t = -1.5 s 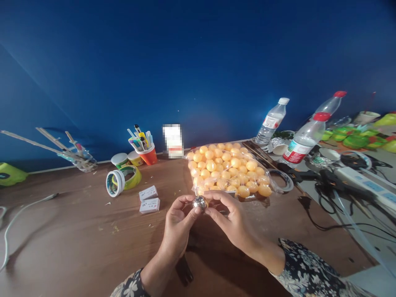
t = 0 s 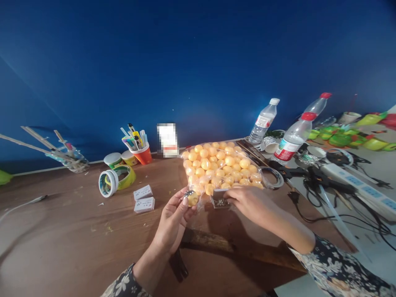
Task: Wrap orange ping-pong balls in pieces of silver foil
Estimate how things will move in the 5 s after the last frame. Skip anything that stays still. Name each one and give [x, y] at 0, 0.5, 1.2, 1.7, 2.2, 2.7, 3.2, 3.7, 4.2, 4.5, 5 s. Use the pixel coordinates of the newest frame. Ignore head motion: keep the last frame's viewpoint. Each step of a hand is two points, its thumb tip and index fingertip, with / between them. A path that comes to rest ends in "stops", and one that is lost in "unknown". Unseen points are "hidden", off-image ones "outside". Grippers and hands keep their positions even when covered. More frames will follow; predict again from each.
left hand: [187, 199]/[188, 189] [188, 201]/[189, 191] [191, 203]/[192, 189] [194, 205]/[193, 189] [196, 207]/[194, 192] [197, 206]/[194, 192] [200, 208]/[194, 194] stops
right hand: [234, 198]/[231, 204] [230, 201]/[227, 210] [221, 200]/[221, 205] [206, 200]/[207, 199] [204, 197]/[204, 199] [206, 197]/[207, 200] [203, 203]/[204, 207] stops

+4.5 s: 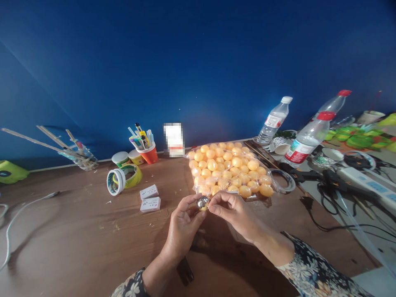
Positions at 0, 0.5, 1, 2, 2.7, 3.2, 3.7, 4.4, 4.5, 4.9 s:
left hand: [207, 211]/[201, 197] [207, 211]/[200, 197] [207, 212]/[199, 200] [204, 209]/[199, 195] [201, 205]/[198, 192] [195, 202]/[196, 188] [202, 206]/[197, 196] [203, 208]/[200, 191] stops
right hand: [208, 206]/[210, 209] [208, 206]/[210, 210] [207, 206]/[210, 210] [207, 205]/[210, 202] [215, 201]/[215, 196] [236, 207]/[234, 217] [232, 209]/[232, 214] [225, 204]/[222, 205] [222, 199]/[218, 200] [213, 204]/[210, 203]

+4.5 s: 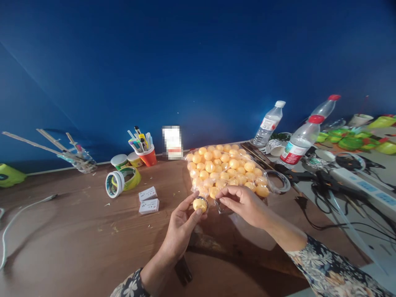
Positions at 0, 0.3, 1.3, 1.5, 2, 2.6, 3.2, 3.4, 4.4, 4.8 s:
right hand: [220, 200]/[216, 201] [210, 204]/[207, 203] [209, 203]/[210, 205] [208, 204]/[209, 206] [211, 202]/[210, 203] [211, 200]/[212, 203] [208, 206]/[210, 209] [207, 207]/[209, 209] [208, 208]/[212, 210] [205, 210]/[208, 211]

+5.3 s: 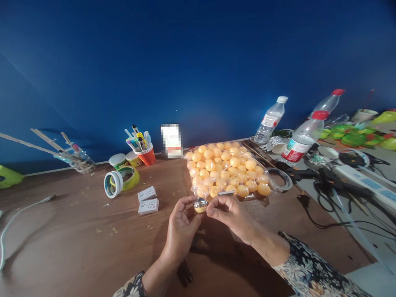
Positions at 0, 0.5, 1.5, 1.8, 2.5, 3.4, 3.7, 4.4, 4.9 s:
orange ping-pong ball partly covered in silver: [200, 205] [196, 202] [193, 208] [192, 209] [207, 194] [213, 197] [211, 197] [216, 199] [215, 199]
left hand: [205, 213]/[196, 198] [191, 203]/[192, 193] [189, 205]/[195, 201] [189, 206]/[188, 193] [203, 193]/[203, 184] [208, 198]/[205, 189] [208, 199]/[205, 191] [219, 207]/[209, 191] [216, 203]/[209, 189]
right hand: [206, 211]/[209, 214] [207, 211]/[210, 213] [213, 202]/[216, 204] [213, 202]/[215, 205] [224, 197]/[223, 200] [222, 204]/[223, 204] [221, 205]/[222, 208] [223, 205]/[224, 208] [226, 205]/[228, 206]

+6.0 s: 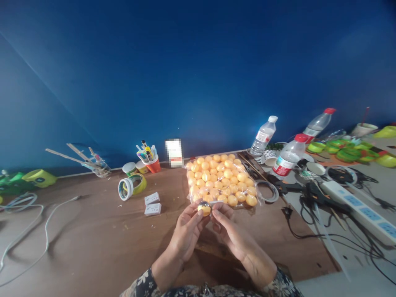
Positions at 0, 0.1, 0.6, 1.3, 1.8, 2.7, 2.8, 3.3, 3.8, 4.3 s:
right hand: [214, 211]/[216, 212] [214, 210]/[216, 211] [215, 208]/[217, 208] [213, 211]/[214, 213] [215, 210]/[215, 213] [212, 212]/[216, 215] [212, 213]/[219, 216] [214, 216]/[210, 219] [218, 214]/[211, 214] [213, 213]/[213, 218]

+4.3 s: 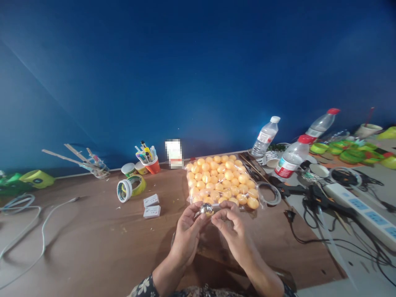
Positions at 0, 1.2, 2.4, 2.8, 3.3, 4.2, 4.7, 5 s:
orange ping-pong ball partly covered in silver: [207, 210] [208, 211] [209, 211] [209, 212] [209, 212] [207, 211] [204, 211] [195, 209]
left hand: [206, 213]/[203, 205] [208, 215]/[204, 206] [208, 218]/[204, 207] [209, 217]/[205, 207] [209, 216]/[206, 207] [208, 216]/[204, 207] [201, 212]/[199, 204] [191, 207]/[192, 198]
right hand: [214, 217]/[214, 223] [213, 218]/[214, 223] [213, 217]/[214, 222] [214, 217]/[215, 222] [213, 215]/[218, 217] [212, 214]/[212, 209] [221, 206]/[217, 202] [218, 212]/[219, 219]

